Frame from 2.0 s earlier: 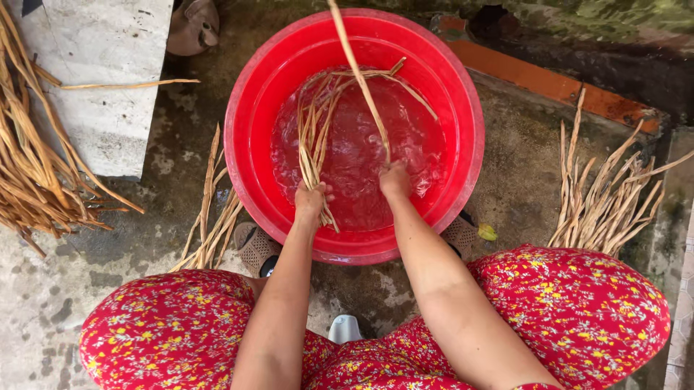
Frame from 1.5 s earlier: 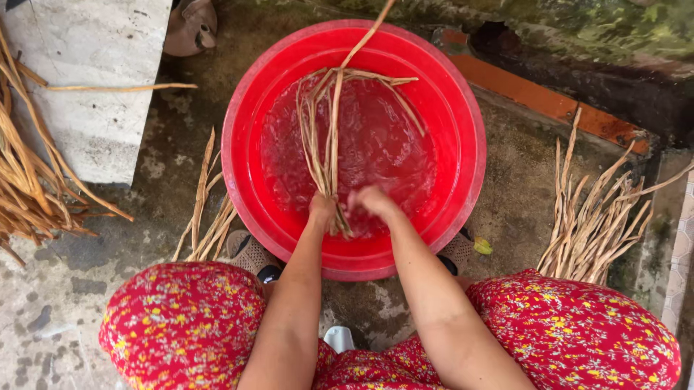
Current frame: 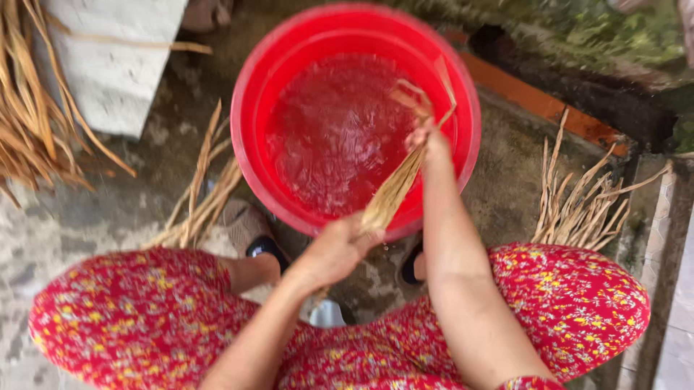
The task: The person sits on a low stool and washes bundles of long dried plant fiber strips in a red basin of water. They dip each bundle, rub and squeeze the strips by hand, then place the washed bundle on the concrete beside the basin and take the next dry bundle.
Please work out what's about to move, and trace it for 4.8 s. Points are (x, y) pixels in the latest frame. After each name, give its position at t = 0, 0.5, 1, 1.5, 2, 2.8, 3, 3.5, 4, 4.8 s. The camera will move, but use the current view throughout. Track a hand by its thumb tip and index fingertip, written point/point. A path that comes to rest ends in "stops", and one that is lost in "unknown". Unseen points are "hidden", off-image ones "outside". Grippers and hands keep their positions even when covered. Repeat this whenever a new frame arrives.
bundle of dried fiber strips: (397, 184) (359, 107) (360, 96) (367, 115) (330, 118) (387, 140) (349, 105) (389, 180) (344, 120) (352, 121)
left hand: (380, 233)/(383, 212) (353, 189)/(355, 182) (361, 174)/(365, 184) (358, 169)/(363, 164) (350, 168)/(355, 168) (376, 196)/(380, 193) (336, 180)/(340, 191) (358, 232)/(352, 253) (340, 174)/(338, 169) (362, 174)/(362, 169)
right hand: (430, 102)/(411, 104) (337, 133)/(330, 119) (347, 114)/(338, 116) (415, 90)/(376, 91) (346, 125)/(340, 136) (421, 87)/(392, 75) (321, 139)/(303, 151) (430, 102)/(418, 108) (382, 140)/(383, 144) (350, 159)/(349, 163)

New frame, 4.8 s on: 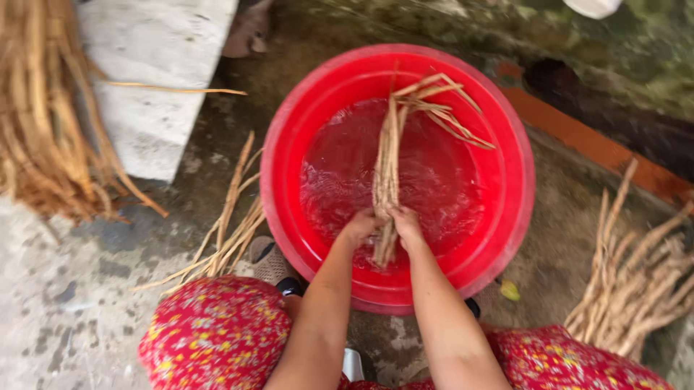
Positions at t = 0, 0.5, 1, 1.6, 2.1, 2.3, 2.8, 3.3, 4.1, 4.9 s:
bundle of dried fiber strips: (388, 157) (376, 160) (366, 158) (426, 188) (393, 158) (413, 160) (437, 203) (380, 167) (362, 169) (378, 175)
left hand: (394, 216)/(394, 209) (401, 234)/(395, 229) (390, 225)/(389, 230) (429, 240)/(421, 241) (386, 220)/(385, 233) (399, 217)/(399, 224) (420, 252)/(417, 268) (380, 225)/(387, 242) (353, 218)/(354, 214) (403, 256)/(401, 249)
right hand: (383, 197)/(381, 200) (373, 196)/(368, 198) (382, 187)/(383, 190) (428, 153)/(414, 157) (375, 170)/(368, 160) (404, 158)/(398, 160) (459, 142)/(438, 147) (365, 169)/(357, 171) (369, 210)/(374, 203) (376, 211)/(380, 207)

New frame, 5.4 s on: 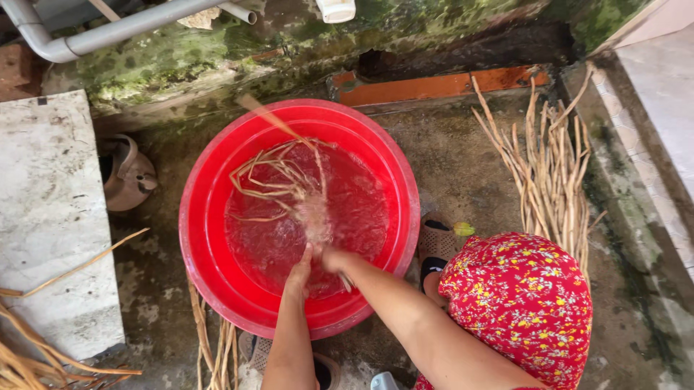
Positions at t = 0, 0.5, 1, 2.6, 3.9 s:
bundle of dried fiber strips: (217, 347) (217, 347) (217, 347) (217, 347) outside
left hand: (310, 244)/(317, 252) (265, 203)/(271, 209) (288, 155)/(290, 146) (225, 326)/(205, 327) outside
right hand: (306, 272)/(306, 259) (365, 232)/(370, 224) unknown

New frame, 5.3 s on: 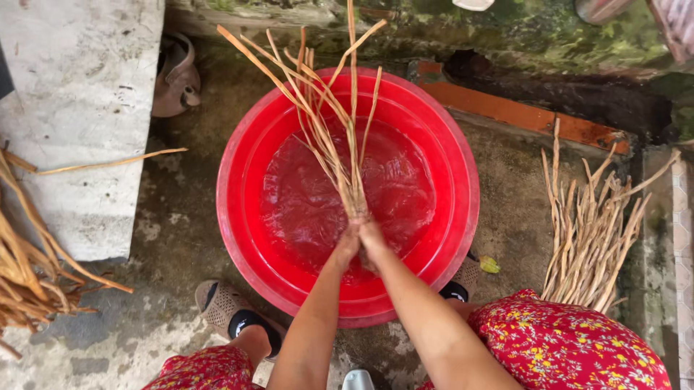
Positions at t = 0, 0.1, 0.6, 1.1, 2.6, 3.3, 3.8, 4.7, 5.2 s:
bundle of dried fiber strips: (342, 168) (344, 166) (316, 178) (313, 189) (335, 172) (358, 187) (325, 178) (364, 223) (379, 230)
left hand: (356, 217)/(364, 221) (338, 207)/(353, 204) (326, 196)/(340, 190) (314, 196)/(335, 196) (334, 195)/(351, 194) (374, 229)/(363, 222) (317, 189)/(338, 183) (402, 269)/(397, 268) (382, 265)/(374, 262)
right hand: (347, 208)/(344, 204) (328, 212)/(334, 198) (314, 210)/(313, 199) (317, 205)/(321, 205) (337, 196)/(334, 197) (350, 188)/(360, 173) (318, 202)/(325, 187) (348, 212)/(360, 195) (373, 172)/(367, 179)

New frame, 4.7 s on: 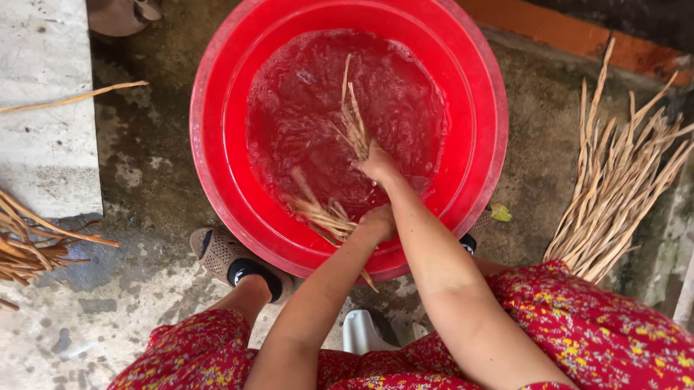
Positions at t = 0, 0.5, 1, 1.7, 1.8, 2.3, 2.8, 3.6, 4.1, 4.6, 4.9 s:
bundle of dried fiber strips: (367, 163) (383, 172) (383, 160) (334, 105) (335, 109) (336, 129) (316, 93) (341, 128) (327, 142) (335, 145) (331, 132)
left hand: (405, 212)/(400, 211) (385, 208)/(376, 204) (395, 187)/(388, 189) (324, 132)/(298, 122) (341, 151)/(327, 142) (352, 172)/(346, 175) (335, 144)/(356, 144) (363, 178)/(351, 175) (358, 172)/(359, 171) (359, 179)/(359, 171) (363, 185)/(364, 179)
right hand: (348, 150)/(363, 131) (378, 105)/(371, 113) (374, 96)/(367, 100) (421, 106)/(419, 105) (378, 120)/(385, 118) (348, 163)/(348, 162) (339, 143)/(334, 147) (361, 164)/(360, 166) (356, 162)/(354, 165) (350, 176)/(352, 175) (346, 169)/(341, 163)

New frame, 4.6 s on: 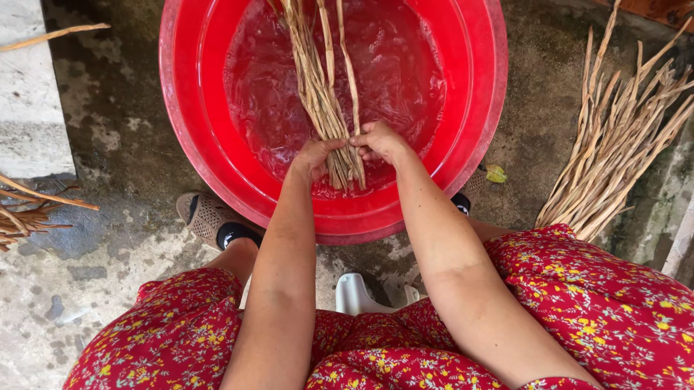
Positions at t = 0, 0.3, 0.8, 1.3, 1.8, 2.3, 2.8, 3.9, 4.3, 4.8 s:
bundle of dried fiber strips: (323, 103) (319, 89) (340, 66) (323, 52) (315, 79) (331, 82) (324, 34) (368, 108) (347, 75) (373, 72)
left hand: (350, 139)/(350, 131) (354, 146)/(355, 140) (379, 165)/(371, 171) (297, 125)/(299, 102) (312, 139)/(304, 157) (365, 149)/(354, 150) (303, 115)/(305, 110) (346, 158)/(332, 154) (314, 134)/(309, 131) (376, 159)/(366, 166)
right hand: (340, 136)/(342, 135) (336, 128)/(331, 123) (338, 100)/(339, 106) (448, 18)/(421, 19) (368, 79)/(366, 80) (327, 108)/(330, 115) (420, 28)/(398, 20) (374, 33)/(370, 51) (304, 97)/(309, 91) (344, 92)/(343, 94)

